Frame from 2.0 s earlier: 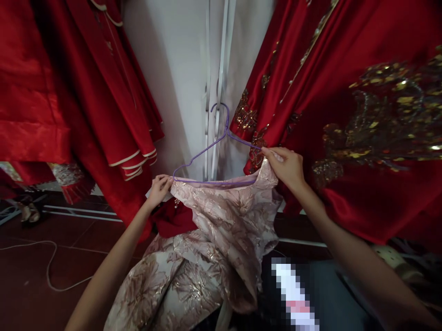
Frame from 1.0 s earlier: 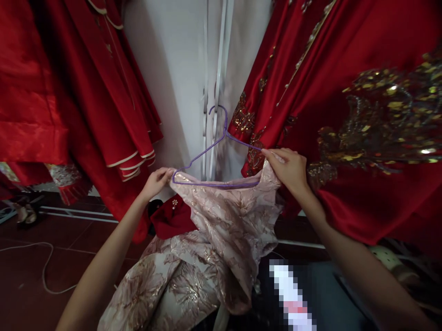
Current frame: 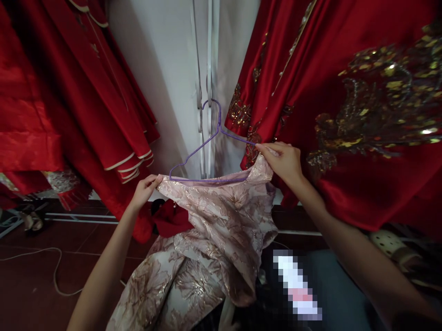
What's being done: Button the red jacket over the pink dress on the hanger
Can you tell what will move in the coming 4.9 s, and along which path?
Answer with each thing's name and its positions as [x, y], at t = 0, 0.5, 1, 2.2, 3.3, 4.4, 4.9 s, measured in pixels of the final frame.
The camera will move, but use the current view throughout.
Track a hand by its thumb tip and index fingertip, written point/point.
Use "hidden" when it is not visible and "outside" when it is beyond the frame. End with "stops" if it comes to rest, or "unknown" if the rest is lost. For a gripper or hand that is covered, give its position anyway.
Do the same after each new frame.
pink brocade dress: [209, 241] [208, 242] [207, 243] [213, 242] [210, 259] stops
red jacket with flower clasps: [171, 220] [171, 220] [171, 220] [171, 220] [184, 194] [190, 180] [199, 165]
left hand: [161, 180]/[164, 182] [155, 169]/[160, 174] [165, 176]/[165, 179] [167, 181]/[169, 181] [194, 156]/[192, 164] [192, 161]/[191, 167] [185, 162]/[186, 166]
right hand: [259, 148]/[257, 147] [258, 149]/[256, 149] [257, 149]/[255, 148] [255, 150]/[252, 151] [231, 165]/[233, 167] [243, 149]/[238, 142] [282, 149]/[284, 149]

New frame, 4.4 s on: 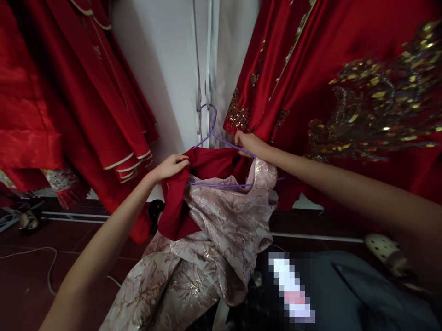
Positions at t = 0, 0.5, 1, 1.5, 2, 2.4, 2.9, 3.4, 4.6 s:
red jacket with flower clasps: [186, 180] [199, 167] [209, 169] [214, 170] [215, 179] stops
left hand: [189, 162]/[189, 168] [183, 163]/[184, 167] [191, 166]/[191, 170] [189, 171]/[185, 171] [209, 187]/[206, 185] [207, 187]/[201, 179] [207, 194]/[209, 189] [212, 192]/[213, 191] [199, 211]/[204, 199]
right hand: [240, 152]/[235, 144] [277, 152]/[279, 152] [247, 160]/[246, 161] [218, 186]/[221, 181] [221, 185]/[219, 184] [218, 189]/[216, 184] [219, 188]/[220, 182] [217, 190]/[217, 184] [233, 211]/[233, 205]

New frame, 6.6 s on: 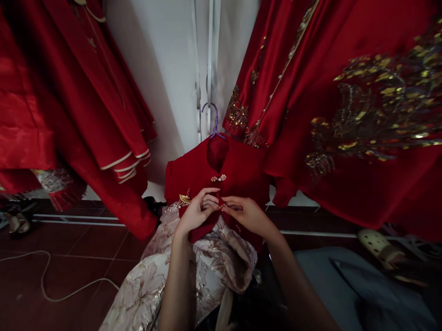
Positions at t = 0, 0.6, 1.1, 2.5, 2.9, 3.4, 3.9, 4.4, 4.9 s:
left hand: [220, 207]/[220, 193] [193, 202]/[188, 196] [190, 199]/[188, 195] [200, 222]/[205, 219] [196, 219]/[198, 216] [196, 220]/[195, 220] [199, 222]/[194, 222] [195, 223]/[195, 223] [197, 220]/[195, 218]
right hand: [224, 209]/[219, 200] [222, 214]/[221, 210] [195, 197]/[197, 193] [227, 214]/[227, 214] [221, 216]/[224, 214] [198, 214]/[200, 212] [200, 215]/[201, 214] [199, 218]/[200, 216] [203, 220]/[202, 215]

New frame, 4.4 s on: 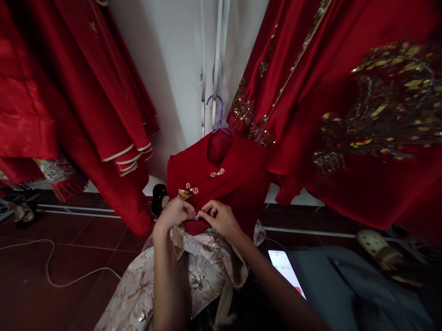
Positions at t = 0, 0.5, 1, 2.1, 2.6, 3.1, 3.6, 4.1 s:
left hand: [197, 218]/[197, 218] [198, 215]/[197, 213] [196, 220]/[196, 215] [204, 206]/[203, 199] [195, 187]/[195, 191] [195, 190]/[194, 194] [222, 178]/[221, 171] [223, 173]/[224, 174]
right hand: [201, 213]/[202, 211] [205, 216]/[204, 210] [223, 195]/[222, 194] [216, 210]/[216, 210] [213, 219]/[215, 219] [213, 219]/[215, 219] [224, 226]/[224, 225] [224, 208]/[222, 206]

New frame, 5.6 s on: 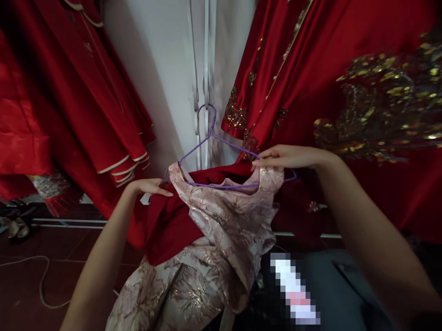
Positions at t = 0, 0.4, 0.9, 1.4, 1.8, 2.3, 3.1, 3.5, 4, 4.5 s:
purple wire hanger: [213, 147] [213, 146] [216, 149] [216, 149] [216, 149] [206, 151] [219, 151] [220, 148] stops
pink brocade dress: [214, 245] [213, 244] [212, 244] [212, 247] [212, 252] [218, 255] [225, 254] [220, 251] [215, 247] [215, 246]
red jacket with flower clasps: [175, 219] [175, 229] stops
left hand: [172, 184]/[173, 180] [184, 165]/[186, 167] [171, 170]/[173, 169] [173, 180]/[175, 189] [223, 184]/[222, 183] [217, 211]/[216, 209] [250, 206]/[246, 207] [222, 202]/[222, 201] [167, 186]/[167, 186] [168, 182]/[167, 184]
right hand: [257, 163]/[263, 173] [246, 161]/[253, 168] [266, 165]/[259, 164] [271, 191]/[265, 193] [251, 201]/[249, 201] [286, 184]/[282, 179] [260, 153]/[257, 153] [256, 151]/[256, 154] [261, 144]/[261, 148] [262, 144]/[261, 148]

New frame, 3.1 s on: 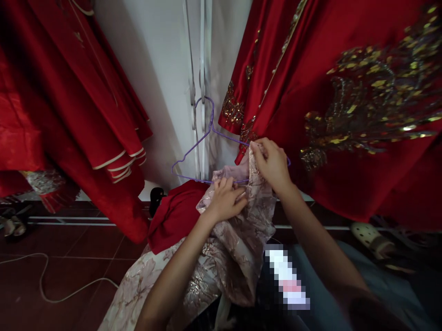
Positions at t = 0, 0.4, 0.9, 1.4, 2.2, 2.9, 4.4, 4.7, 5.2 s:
purple wire hanger: [214, 145] [215, 143] [217, 142] [217, 142] [212, 144] [212, 144] [205, 142] stops
pink brocade dress: [220, 245] [215, 242] [210, 238] [211, 237] [210, 237] [209, 240] [205, 243] stops
red jacket with flower clasps: [175, 217] [175, 217] [175, 217] [175, 217] [170, 217] [166, 218] [174, 194] [176, 186] [188, 167]
left hand: [244, 199]/[240, 200] [217, 195]/[217, 194] [164, 181]/[163, 181] [164, 178]/[164, 179] unknown
right hand: [254, 148]/[251, 147] [250, 145]/[250, 149] [255, 139]/[255, 143] [255, 138]/[255, 142] [247, 148]/[244, 153] [247, 147]/[246, 152] [207, 167]/[205, 172] [213, 163]/[211, 157] [259, 137]/[262, 140]

